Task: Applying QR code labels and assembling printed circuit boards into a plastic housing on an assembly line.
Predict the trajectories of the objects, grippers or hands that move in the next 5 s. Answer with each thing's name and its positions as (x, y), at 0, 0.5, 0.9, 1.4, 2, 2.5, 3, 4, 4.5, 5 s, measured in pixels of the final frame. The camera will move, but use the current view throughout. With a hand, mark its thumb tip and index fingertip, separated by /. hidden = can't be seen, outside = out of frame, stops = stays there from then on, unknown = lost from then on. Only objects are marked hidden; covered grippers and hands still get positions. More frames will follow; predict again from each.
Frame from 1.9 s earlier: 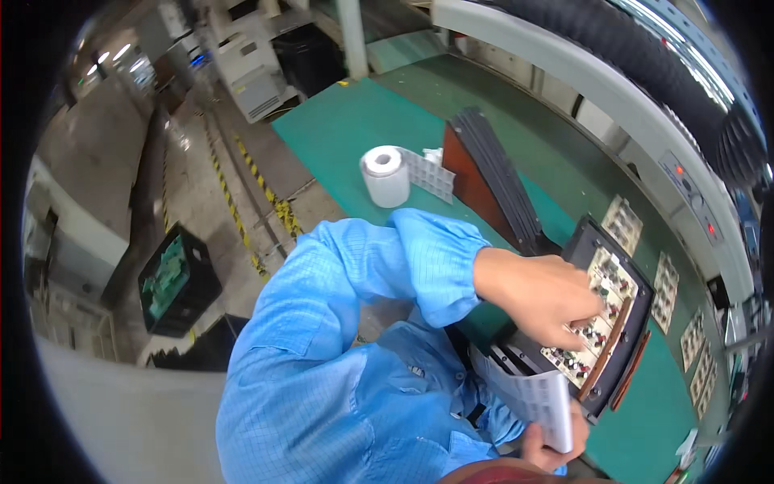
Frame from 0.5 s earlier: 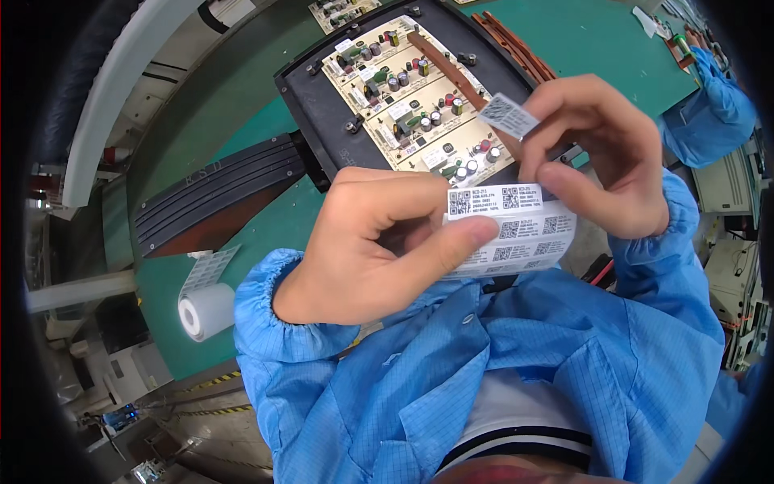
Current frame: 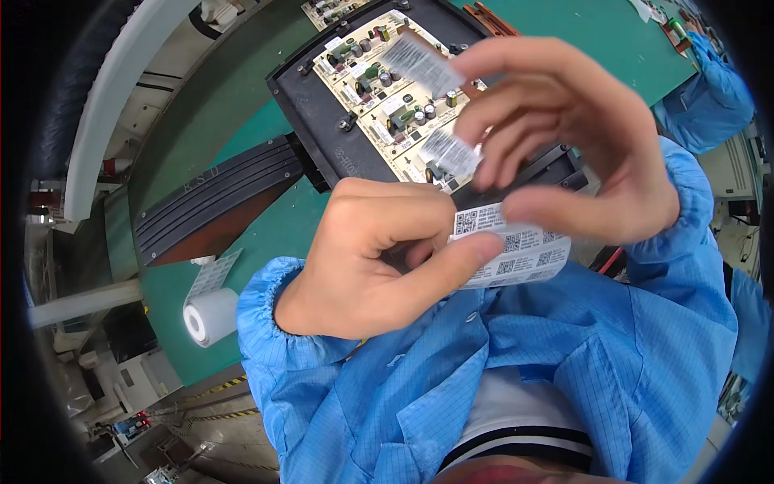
white QR label sheet: (514, 246) (512, 240) (553, 288) (529, 280) (531, 275) stops
long brown clamping bar: (470, 92) (470, 92) (470, 92) (470, 92) (470, 92) (470, 92) (470, 92) (470, 92) (429, 93) (526, 29)
small QR code sticker: (423, 63) (532, 111) (532, 99) (439, 98) (420, 89) stops
small QR code sticker: (450, 151) (519, 120) (502, 52) (408, 100) (355, 56) (395, 42) (395, 51) (385, 57) stops
small QR code sticker: (479, 219) (525, 165) (519, 35) (413, 53) (386, 49) hidden hidden hidden (350, 37) (350, 37)
small QR code sticker: hidden (534, 216) (530, 154) (461, 131) stops
left hand: (483, 246)/(412, 261) (481, 227)/(416, 256) (534, 310)/(487, 324) (522, 301)/(495, 292) (522, 296)/(499, 287) (522, 293)/(499, 287) (524, 293)/(502, 287) (522, 292)/(500, 283) (524, 295)/(503, 286) (529, 294)/(514, 285)
right hand: (513, 202)/(461, 63) (567, 220)/(547, 114) (568, 134)/(540, 51) (468, 132)/(415, 78) (415, 85)/(376, 43) (397, 61)/(367, 1) (383, 50)/(354, 21) (363, 31)/(384, 11) (420, 49)/(419, 45) outside

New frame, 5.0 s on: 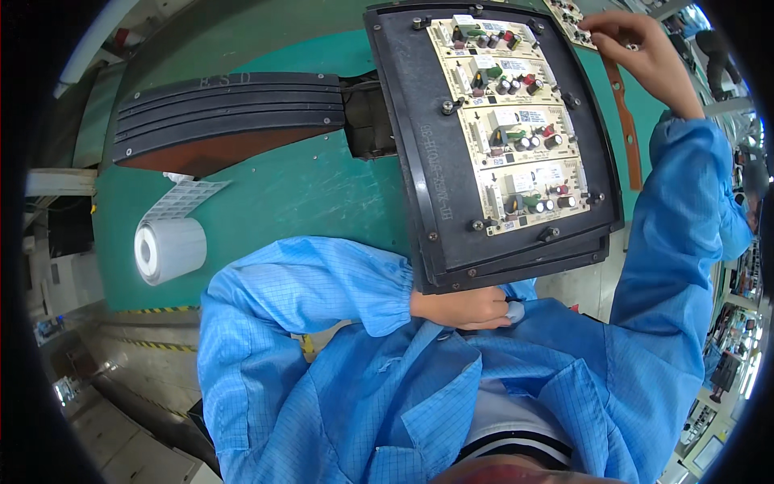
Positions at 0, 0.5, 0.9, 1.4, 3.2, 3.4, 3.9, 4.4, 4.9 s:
cream circuit board panel: (510, 115) (510, 115) (510, 115) (510, 115) (510, 115) (510, 115) (503, 114) (532, 96) outside
white QR label sheet: (515, 312) (513, 309) (513, 310) (512, 310) (510, 310) (509, 308) (512, 310) (519, 309) (523, 274)
long brown clamping bar: (624, 115) (609, 108) (598, 104) (586, 99) stops
left hand: (506, 327)/(492, 315) (502, 326)/(483, 312) (501, 326)/(483, 313) (499, 325)/(478, 313) (497, 322)/(475, 310) (496, 322)/(478, 310) (500, 324)/(481, 312) (512, 315)/(494, 304) (506, 303)/(509, 295)
right hand: (592, 44)/(573, 13) (544, 32)/(523, 11) (451, 61)/(440, 10) (486, 174)/(479, 80) (542, 248)/(503, 212) (541, 231)/(501, 213) (541, 247)/(518, 185) (570, 263)/(582, 176) outside

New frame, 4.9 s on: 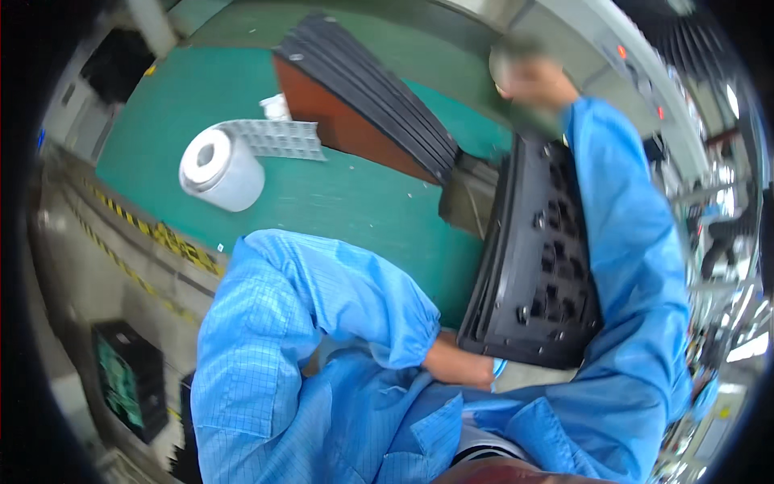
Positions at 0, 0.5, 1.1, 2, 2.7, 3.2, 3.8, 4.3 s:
cream circuit board panel: (520, 75) (522, 101) stops
white QR label sheet: (498, 367) (494, 364) (477, 384) (473, 388) (466, 385) (467, 384) stops
left hand: (475, 384)/(479, 379) (467, 385)/(471, 382) (464, 389)/(458, 375) (456, 393)/(451, 379) (450, 388)/(446, 376) unknown
right hand: (502, 92)/(512, 78) (627, 153)/(621, 147) (603, 227)/(601, 229) stops

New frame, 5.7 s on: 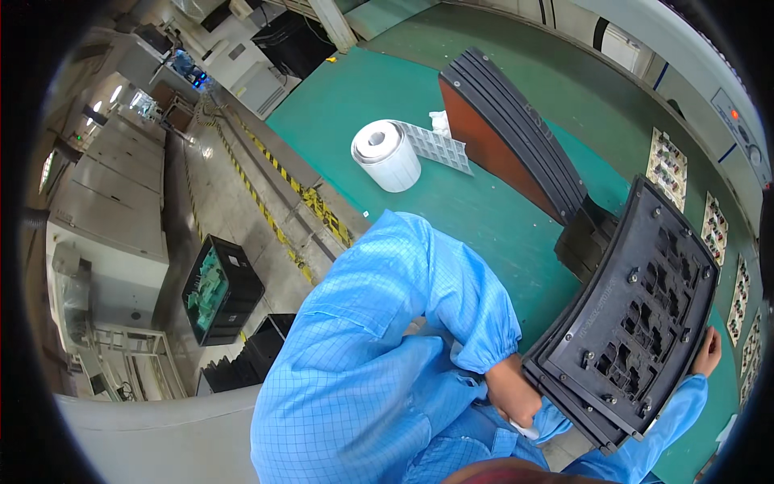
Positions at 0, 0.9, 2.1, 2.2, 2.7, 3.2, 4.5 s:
white QR label sheet: (525, 430) (519, 432) (509, 413) stops
left hand: (500, 424)/(514, 416) (485, 428)/(496, 422) (483, 405)/(495, 404) stops

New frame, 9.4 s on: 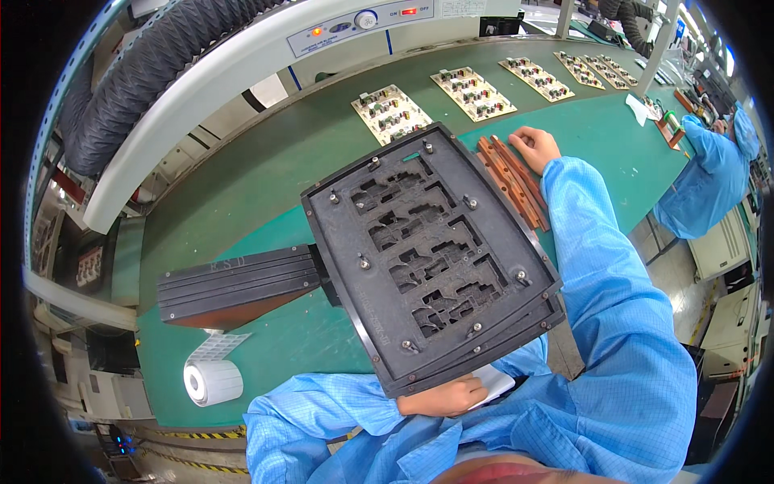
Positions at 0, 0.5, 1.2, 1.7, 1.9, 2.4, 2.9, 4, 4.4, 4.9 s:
white QR label sheet: (493, 381) (498, 384) (508, 386) (508, 385) (509, 384) (510, 384) (489, 387) (481, 390) (492, 391) (521, 381)
left hand: (472, 403)/(473, 395) (477, 405)/(477, 398) (489, 399)/(482, 395) (486, 400)/(486, 389) (484, 397)/(482, 392) (485, 402)/(485, 396) (472, 416)/(472, 411) (464, 410)/(465, 408) (471, 409)/(469, 406) (495, 400)/(497, 390)
right hand: (510, 138)/(513, 140) (513, 138)/(516, 139) (521, 130)/(523, 133) (519, 128)/(520, 131) (523, 129)/(525, 133) (523, 132)/(525, 134) (520, 127)/(524, 124) (496, 134)/(496, 133) (495, 138)/(500, 140) (520, 129)/(523, 133)

